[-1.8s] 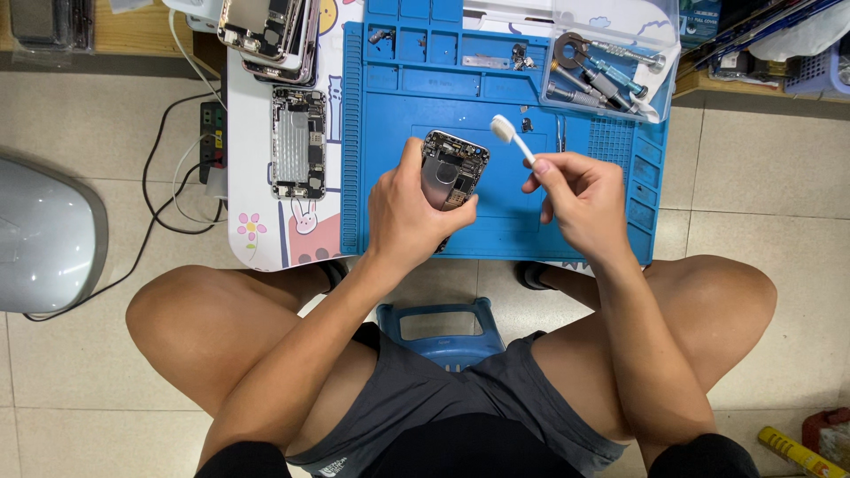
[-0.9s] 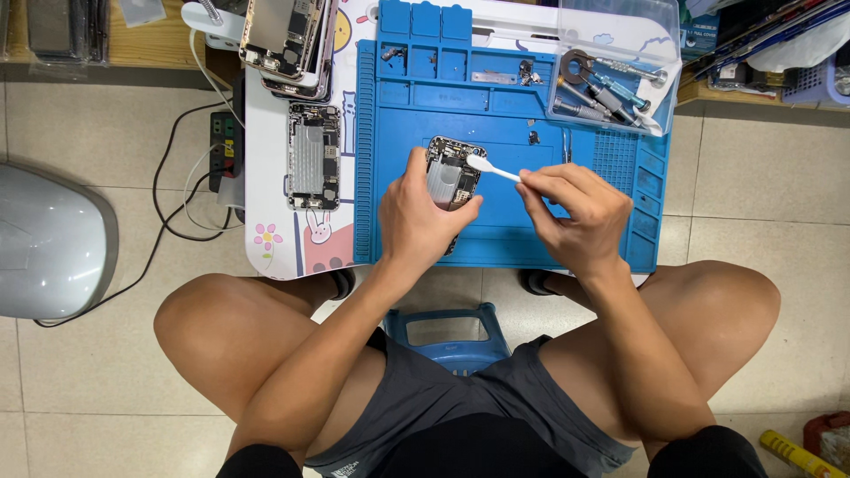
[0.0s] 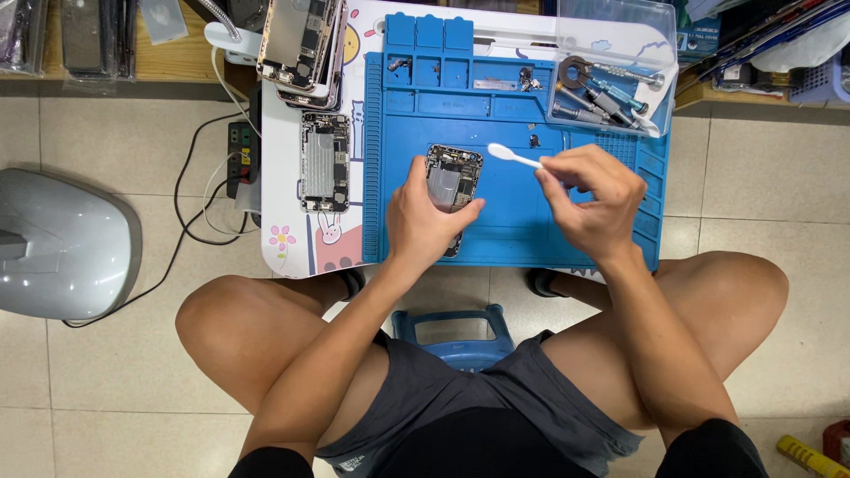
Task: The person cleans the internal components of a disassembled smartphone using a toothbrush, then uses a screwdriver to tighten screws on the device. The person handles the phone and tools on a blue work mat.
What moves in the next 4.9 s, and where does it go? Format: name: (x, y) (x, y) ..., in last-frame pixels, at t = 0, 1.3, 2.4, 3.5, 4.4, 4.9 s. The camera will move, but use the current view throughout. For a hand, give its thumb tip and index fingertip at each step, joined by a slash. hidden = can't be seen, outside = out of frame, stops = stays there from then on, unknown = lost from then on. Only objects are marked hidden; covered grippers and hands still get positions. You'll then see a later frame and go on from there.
opened smartphone chassis: (450, 189) (479, 196) (476, 198) (474, 194) (484, 204) (495, 218)
white toothbrush: (538, 165) (544, 171) (523, 182) (520, 164) (520, 174) (547, 171)
left hand: (479, 207)/(440, 179) (476, 169)/(472, 181) (467, 169)/(459, 191) (466, 162)/(457, 187) (479, 173)/(472, 192) (504, 192)/(489, 209)
right hand: (539, 163)/(535, 164) (548, 172)/(545, 171) (526, 180)/(526, 186) (523, 161)/(520, 166) (520, 173)/(522, 176) (517, 183)/(517, 194)

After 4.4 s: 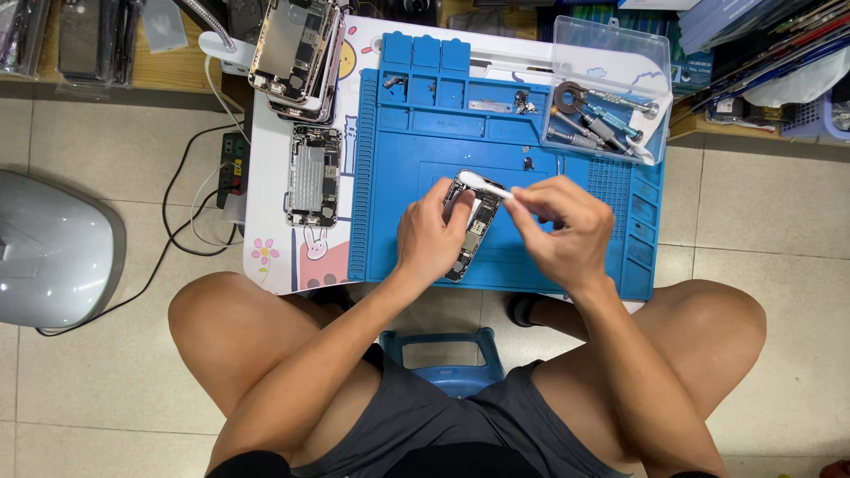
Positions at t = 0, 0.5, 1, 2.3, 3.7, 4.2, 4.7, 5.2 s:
opened smartphone chassis: (473, 226) (484, 240) (488, 221) (473, 226) (480, 229) stops
white toothbrush: (510, 197) (539, 194) (555, 228) (518, 224) (537, 218) (517, 230) (505, 233) (525, 224)
left hand: (469, 194)/(461, 213) (493, 214)/(478, 230) (464, 194)/(457, 179) (459, 227)/(456, 209) (466, 228)/(466, 209) stops
right hand: (510, 195)/(511, 198) (508, 206)/(507, 216) (526, 232)/(530, 232) (522, 233)/(523, 226) (539, 225)/(542, 219) (515, 236)/(518, 230) (505, 240)/(508, 236) (526, 232)/(530, 231)

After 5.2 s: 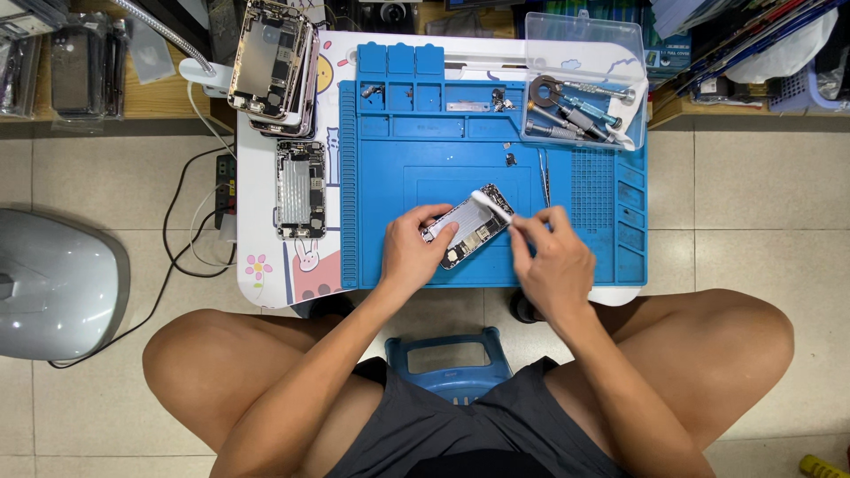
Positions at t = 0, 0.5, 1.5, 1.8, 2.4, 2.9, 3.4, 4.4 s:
opened smartphone chassis: (467, 227) (464, 224) (469, 214) (471, 208) (470, 213) stops
white toothbrush: (510, 220) (518, 211) (534, 216) (537, 214) (542, 216) (546, 209) (543, 209) (522, 224)
left hand: (453, 227)/(452, 206) (452, 227)/(448, 206) (449, 226)/(451, 206) (452, 221)/(457, 211) (451, 226)/(459, 219) (454, 227)/(462, 220) (452, 225)/(459, 215) (457, 230)/(463, 223)
right hand: (512, 228)/(516, 227) (520, 217)/(521, 218) (536, 225)/(535, 218) (542, 222)/(542, 218) (543, 219)/(544, 217) (549, 214)/(551, 211) (545, 211)/(546, 209) (522, 232)/(527, 227)

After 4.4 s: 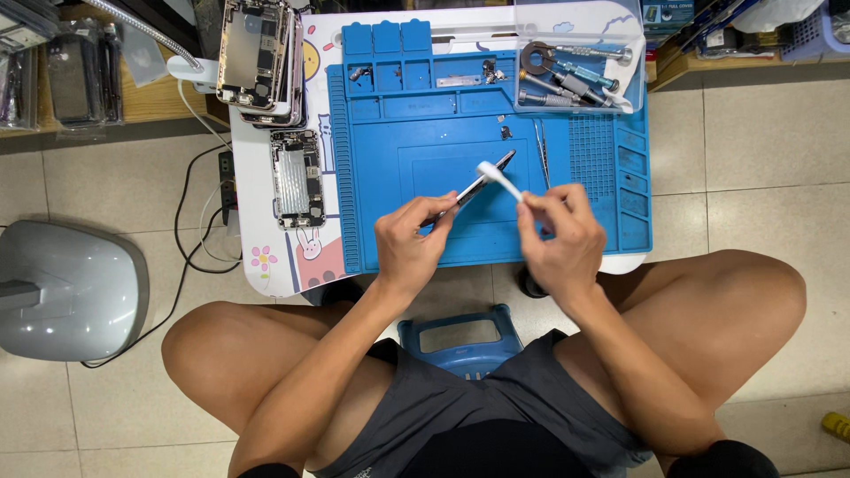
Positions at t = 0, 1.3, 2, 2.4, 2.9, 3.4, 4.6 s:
opened smartphone chassis: (469, 191) (469, 187) (461, 190) (464, 187) (484, 207) (447, 224) (450, 253)
white toothbrush: (519, 197) (548, 174) (522, 191) (513, 196) (560, 173) (507, 216) (497, 204)
left hand: (454, 207)/(458, 200) (449, 206)/(453, 197) (447, 205)/(437, 171) (447, 204)/(437, 169) (459, 209)/(458, 183) (434, 178)/(422, 161) (455, 183)/(459, 201)
right hand: (520, 204)/(524, 200) (549, 180)/(551, 176) (525, 198)/(529, 193) (515, 202)/(519, 201) (525, 182)/(538, 157) (474, 231)/(476, 229) (496, 207)/(478, 215)

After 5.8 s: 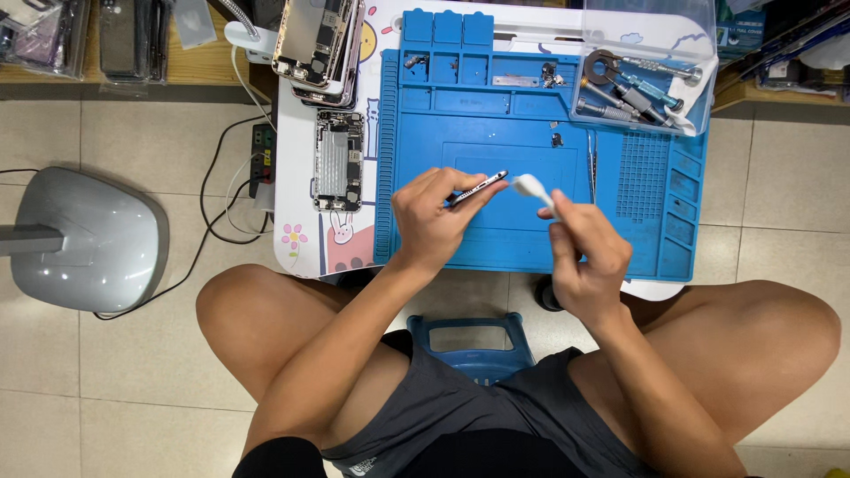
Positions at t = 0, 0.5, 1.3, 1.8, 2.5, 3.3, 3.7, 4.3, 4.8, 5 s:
opened smartphone chassis: (475, 190) (491, 200) (494, 194) (500, 186) (500, 190) (495, 198) (501, 184) (498, 191) (497, 190) (498, 176)
white toothbrush: (551, 206) (547, 203) (537, 216) (580, 192) (563, 196) (553, 207) (564, 185) (556, 200) (544, 200) (564, 177)
left hand: (499, 183)/(482, 183) (512, 186)/(494, 196) (509, 180)/(490, 195) (512, 173)/(488, 189) (519, 178)/(491, 193) (517, 186)/(487, 202) (519, 173)/(489, 191) (517, 177)/(489, 195) (517, 177)/(491, 194) (513, 165)/(488, 182)
right hand: (556, 219)/(550, 193) (558, 218)/(548, 194) (553, 229)/(536, 206) (589, 207)/(579, 182) (576, 208)/(564, 187) (564, 217)/(552, 197) (576, 199)/(566, 176) (566, 209)/(554, 190) (553, 208)/(541, 189) (572, 187)/(562, 169)

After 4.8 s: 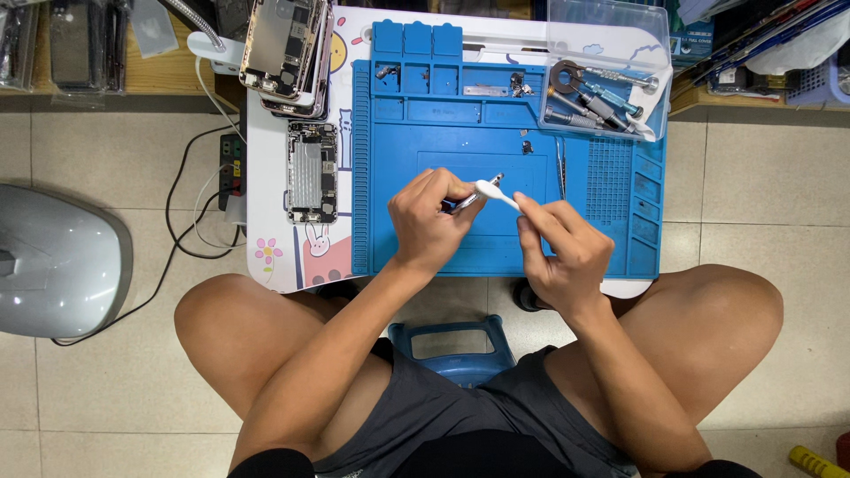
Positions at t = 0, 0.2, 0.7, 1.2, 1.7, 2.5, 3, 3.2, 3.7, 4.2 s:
opened smartphone chassis: (471, 198) (471, 183) (498, 208) (478, 199) (475, 204) stops
white toothbrush: (517, 206) (535, 183) (551, 202) (564, 197) (521, 224) (529, 216) (532, 214) (549, 196) (520, 218) (541, 210)
left hand: (490, 184)/(465, 202) (485, 172)/(462, 190) (493, 215)/(494, 193) (463, 212)/(465, 207) stops
right hand: (525, 213)/(513, 196) (542, 193)/(533, 175) (534, 209)/(528, 200) (561, 210)/(562, 190) (527, 232)/(518, 211) (529, 223)/(523, 205) (533, 221)/(527, 202) (554, 203)/(548, 186) (523, 224)/(516, 206) (538, 214)/(530, 200)

